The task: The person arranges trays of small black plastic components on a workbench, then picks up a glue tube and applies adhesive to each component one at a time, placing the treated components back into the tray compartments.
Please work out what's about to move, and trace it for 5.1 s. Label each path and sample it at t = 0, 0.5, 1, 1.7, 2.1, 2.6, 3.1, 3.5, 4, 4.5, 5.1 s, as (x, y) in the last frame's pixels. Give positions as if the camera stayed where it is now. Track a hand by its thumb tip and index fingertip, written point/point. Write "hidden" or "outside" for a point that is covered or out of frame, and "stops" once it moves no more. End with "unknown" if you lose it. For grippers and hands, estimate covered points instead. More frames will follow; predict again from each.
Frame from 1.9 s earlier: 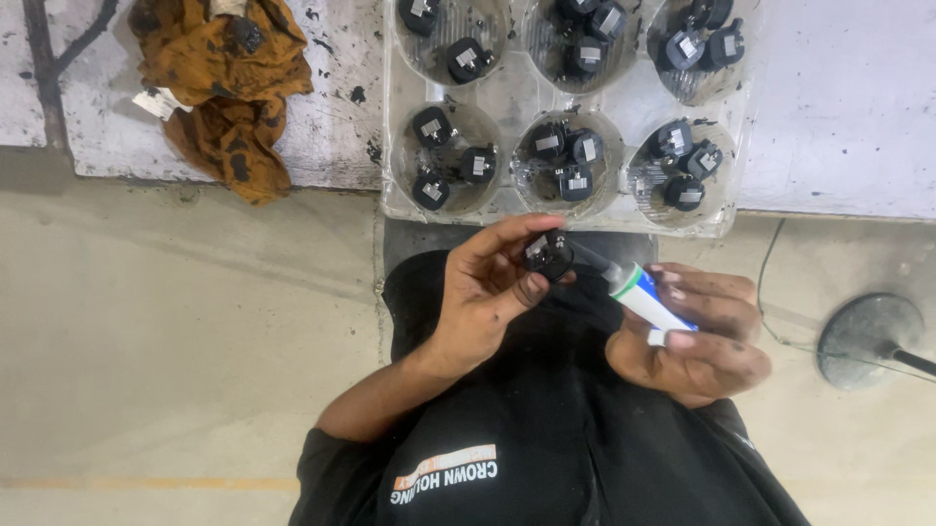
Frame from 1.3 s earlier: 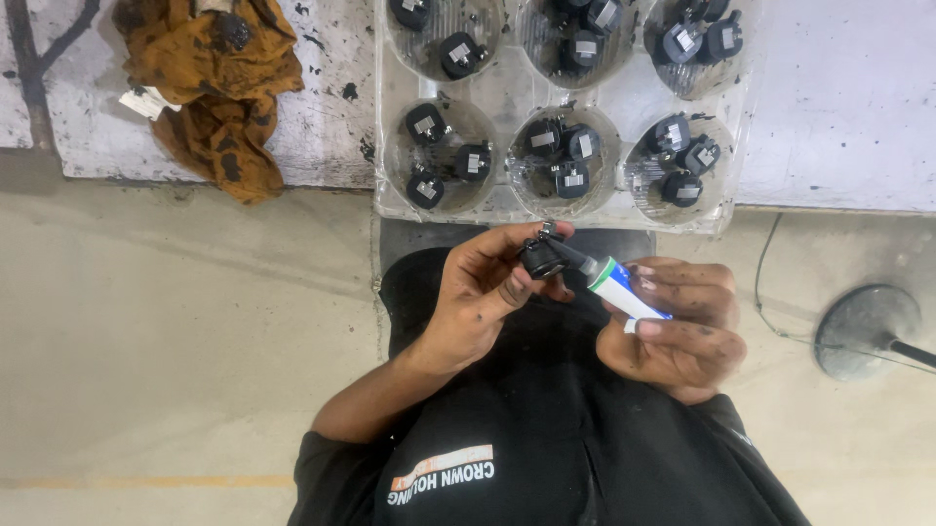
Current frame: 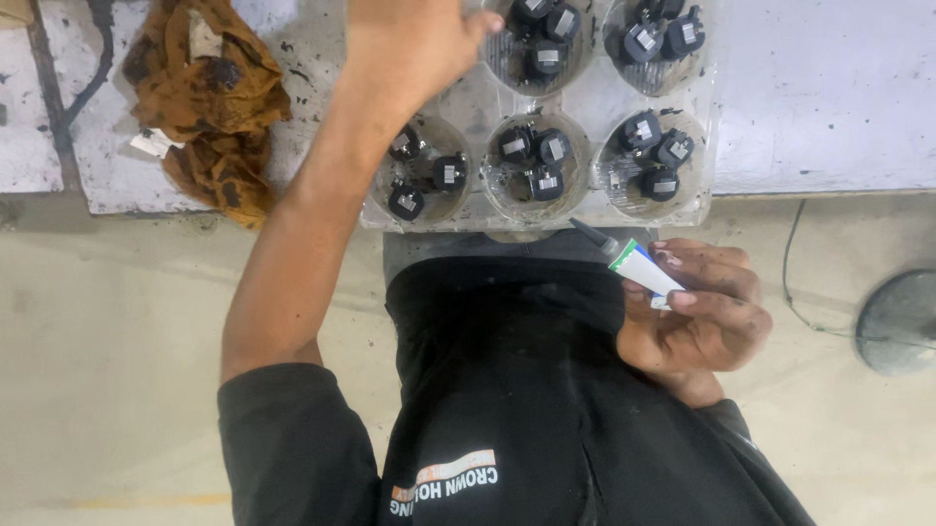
white and blue glue tube: (641, 269) (657, 276) (618, 281) (598, 285) (600, 286) (598, 293) (613, 288) (614, 287) (740, 278) (706, 264) (704, 266)
small round black plastic component: (532, 6) (525, 21) (522, 232) (515, 230) (518, 231) (530, 239) (538, 257) (534, 255) (504, 68) (508, 45) (513, 16)
small round black plastic component: (546, 60) (546, 60) (546, 60) (546, 60) (546, 60) (546, 60) (546, 60) (546, 60) (546, 60) (546, 60) (561, 99)
left hand: (496, 22)/(467, 12) (522, 44)/(519, 7) (535, 249)/(510, 187) (530, 251)/(518, 200) (533, 255)/(522, 200) (540, 267)/(536, 209) (535, 285)/(544, 233) (522, 279)/(536, 233) (509, 92)/(501, 39) (503, 10)/outside (545, 129)/(534, 86)
right hand: (636, 277)/(691, 294) (660, 280)/(715, 299) (613, 291)/(676, 293) (593, 298)/(631, 311) (593, 303)/(627, 317) (589, 305)/(623, 317) (604, 299)/(652, 318) (607, 298)/(651, 318) (725, 317)/(787, 324) (702, 266)/(760, 297) (703, 270)/(759, 292)

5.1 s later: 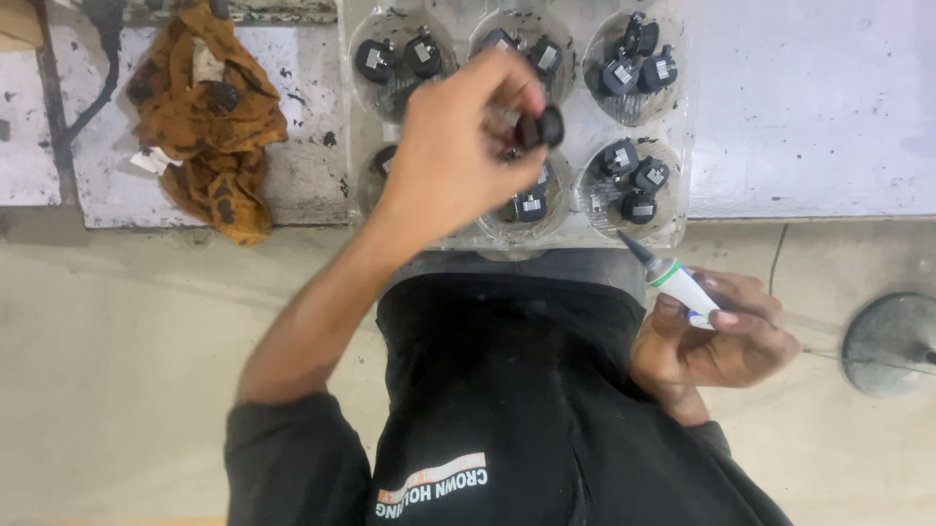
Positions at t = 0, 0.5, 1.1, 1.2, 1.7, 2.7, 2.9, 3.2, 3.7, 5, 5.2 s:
white and blue glue tube: (679, 286) (599, 311) (580, 314) (580, 315) (585, 317) (593, 311) (594, 310) (589, 311) (663, 320) (686, 303) (647, 292)
small round black plastic component: (541, 127) (495, 258) (501, 261) (501, 261) (503, 259) (520, 278) (521, 279) (514, 279) (516, 88) (520, 103) (521, 105)
small round black plastic component: (544, 57) (544, 57) (544, 57) (544, 57) (544, 57) (544, 57) (544, 57) (544, 57) (544, 57) (550, 71) (482, 195)
left hand: (527, 155)/(516, 115) (515, 273)/(492, 225) (509, 281)/(501, 224) (512, 282)/(504, 225) (516, 284)/(505, 226) (509, 302)/(524, 254) (505, 302)/(522, 256) (500, 298)/(518, 256) (490, 94)/(518, 63) (535, 102)/(521, 74) (497, 227)/(458, 204)
right hand: (678, 290)/(730, 312) (592, 321)/(653, 332) (574, 325)/(605, 347) (576, 328)/(606, 350) (578, 332)/(606, 352) (587, 315)/(624, 338) (586, 316)/(623, 338) (588, 321)/(626, 341) (658, 316)/(716, 349) (682, 298)/(728, 331) (642, 303)/(697, 316)

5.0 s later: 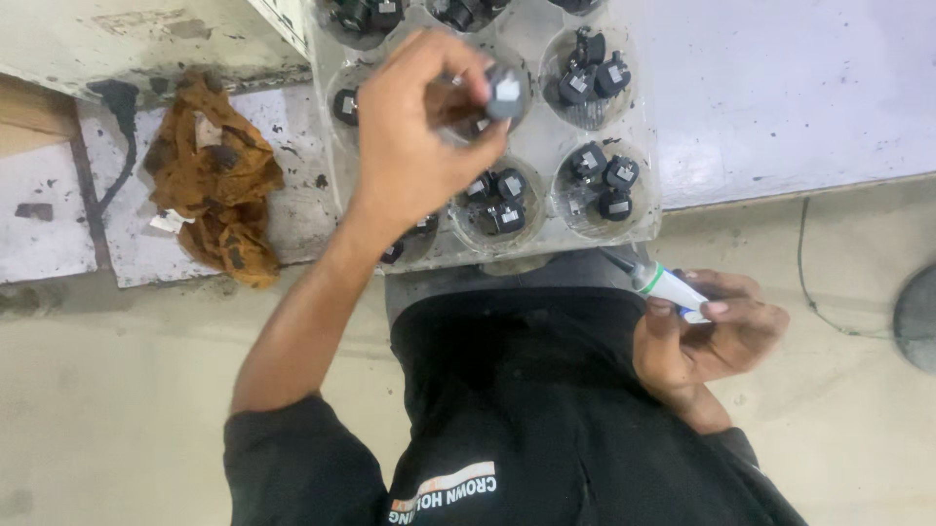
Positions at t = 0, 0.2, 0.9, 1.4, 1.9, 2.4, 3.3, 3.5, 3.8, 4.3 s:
white and blue glue tube: (670, 289) (633, 284) (574, 314) (573, 317) (574, 320) (589, 308) (579, 314) (595, 309) (660, 305) (673, 292)
small round black plastic component: (503, 92) (457, 212) (488, 275) (493, 274) (491, 274) (506, 284) (507, 290) (504, 281) (492, 136) (505, 76)
left hand: (493, 122)/(473, 100) (474, 239)/(434, 223) (496, 291)/(484, 242) (505, 298)/(496, 243) (507, 299)/(493, 245) (510, 307)/(509, 260) (497, 309)/(513, 273) (506, 303)/(508, 259) (502, 161)/(487, 114) (516, 86)/(496, 65)
right hand: (665, 285)/(714, 311) (630, 295)/(685, 301) (571, 321)/(607, 332) (565, 337)/(596, 346) (572, 332)/(599, 348) (581, 313)/(616, 330) (575, 330)/(605, 341) (588, 316)/(629, 330) (658, 309)/(709, 330) (668, 292)/(722, 314)

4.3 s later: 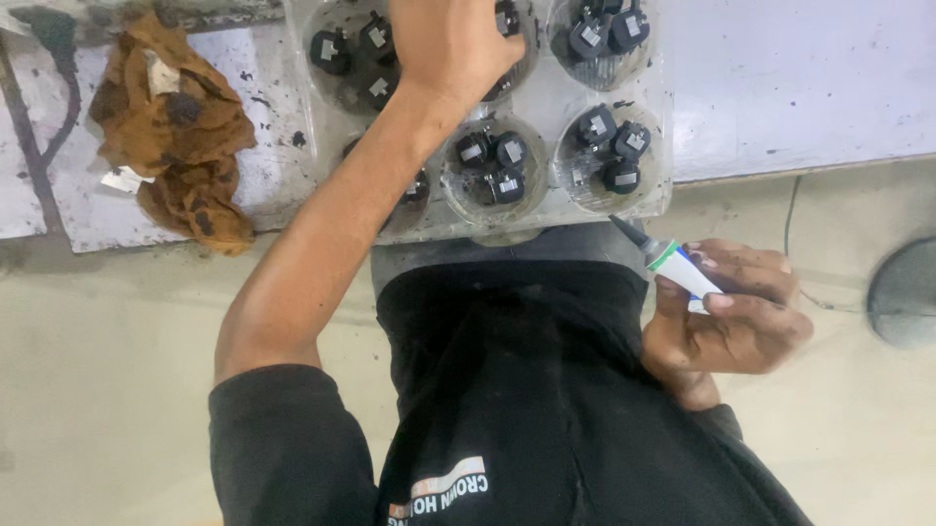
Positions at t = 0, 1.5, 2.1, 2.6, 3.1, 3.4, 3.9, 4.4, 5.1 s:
white and blue glue tube: (679, 270) (588, 281) (574, 287) (562, 293) (566, 298) (572, 295) (580, 290) (574, 287) (657, 277)
small round black plastic component: (474, 150) (435, 232) (464, 247) (471, 251) (469, 251) (478, 260) (494, 269) (485, 264) (476, 162)
left hand: (516, 33)/(495, 6) (468, 249)/(420, 208) (485, 261)/(467, 211) (489, 271)/(474, 214) (495, 271)/(475, 215) (507, 284)/(491, 232) (498, 295)/(508, 245) (477, 285)/(508, 244) (469, 190)/(461, 154)
right hand: (673, 269)/(729, 295) (586, 295)/(642, 281) (567, 296)/(608, 309) (557, 312)/(586, 324) (564, 306)/(593, 326) (571, 296)/(614, 316) (574, 304)/(615, 317) (577, 297)/(616, 308) (661, 305)/(716, 290)

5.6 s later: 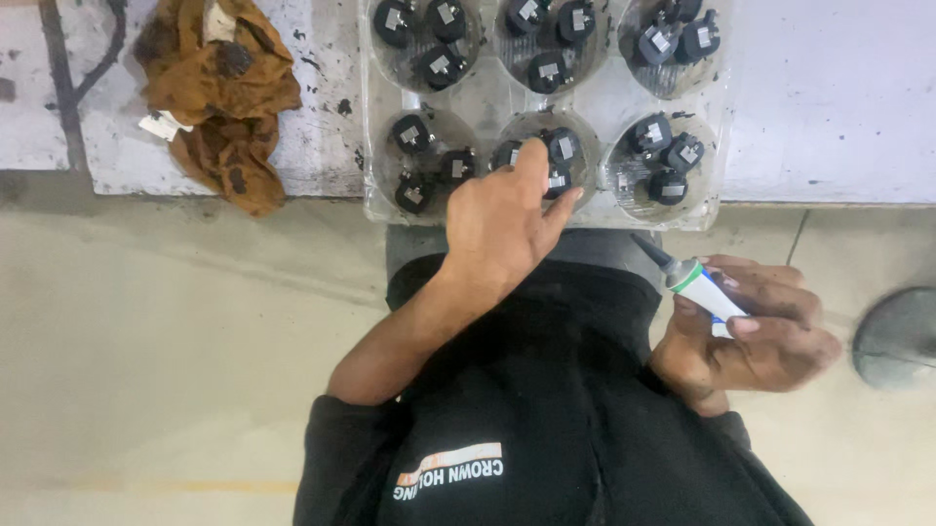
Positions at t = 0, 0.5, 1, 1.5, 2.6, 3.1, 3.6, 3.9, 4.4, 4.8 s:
white and blue glue tube: (702, 289) (727, 307) (612, 297) (611, 301) (606, 309) (615, 303) (615, 299) (711, 321) (760, 290) (745, 243)
small round black plastic component: (556, 181) (537, 209) (513, 246) (528, 252) (531, 241) (550, 266) (546, 260) (539, 219) (549, 192) (556, 189)
left hand: (578, 191)/(538, 171) (555, 222)/(526, 179) (535, 268)/(517, 207) (537, 273)/(536, 218) (544, 271)/(543, 210) (544, 288)/(558, 238) (529, 280)/(549, 235) (548, 241)/(541, 188) (521, 198)/(556, 175) (553, 182)/(557, 154)
right hand: (699, 291)/(760, 314) (715, 302)/(772, 332) (603, 302)/(661, 319) (606, 306)/(648, 330) (603, 318)/(631, 342) (594, 321)/(638, 336) (610, 301)/(639, 329) (693, 316)/(750, 346) (749, 280)/(803, 324) (728, 235)/(775, 261)

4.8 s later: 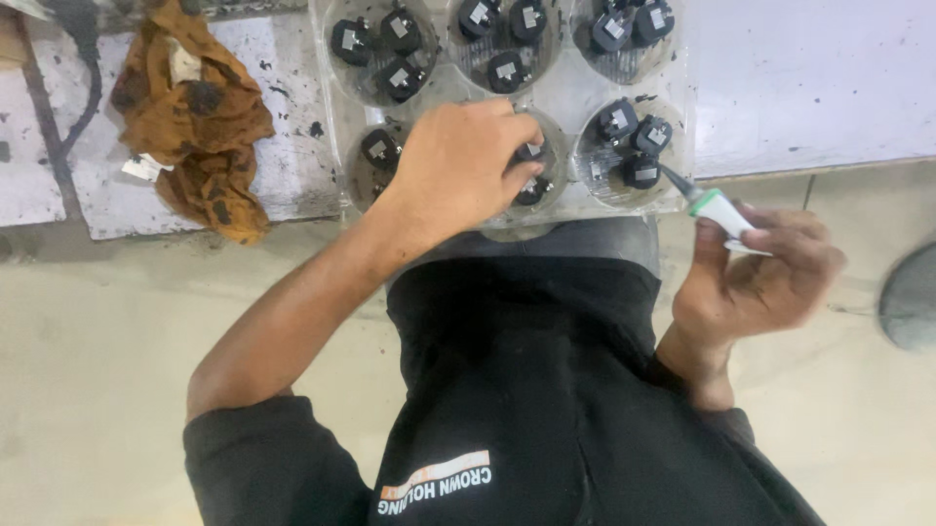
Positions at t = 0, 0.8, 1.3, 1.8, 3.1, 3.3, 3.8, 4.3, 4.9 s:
white and blue glue tube: (722, 216) (657, 260) (607, 293) (597, 295) (604, 291) (609, 289) (662, 296) (702, 293) (700, 285)
small round black plastic component: (529, 148) (499, 205) (509, 255) (511, 251) (532, 265) (529, 264) (516, 249) (523, 122) (518, 129)
left hand: (528, 177)/(529, 149) (514, 236)/(464, 212) (525, 274)/(506, 228) (525, 273)/(514, 222) (529, 289)/(537, 243) (524, 288)/(536, 242) (521, 269)/(515, 216) (500, 109)/(532, 104) (495, 123)/(520, 128)
right hand: (705, 210)/(754, 231) (648, 265)/(708, 276) (605, 304)/(655, 309) (593, 297)/(632, 323) (595, 312)/(639, 322) (595, 308)/(639, 317) (650, 292)/(712, 318) (701, 296)/(748, 325) (695, 284)/(720, 326)

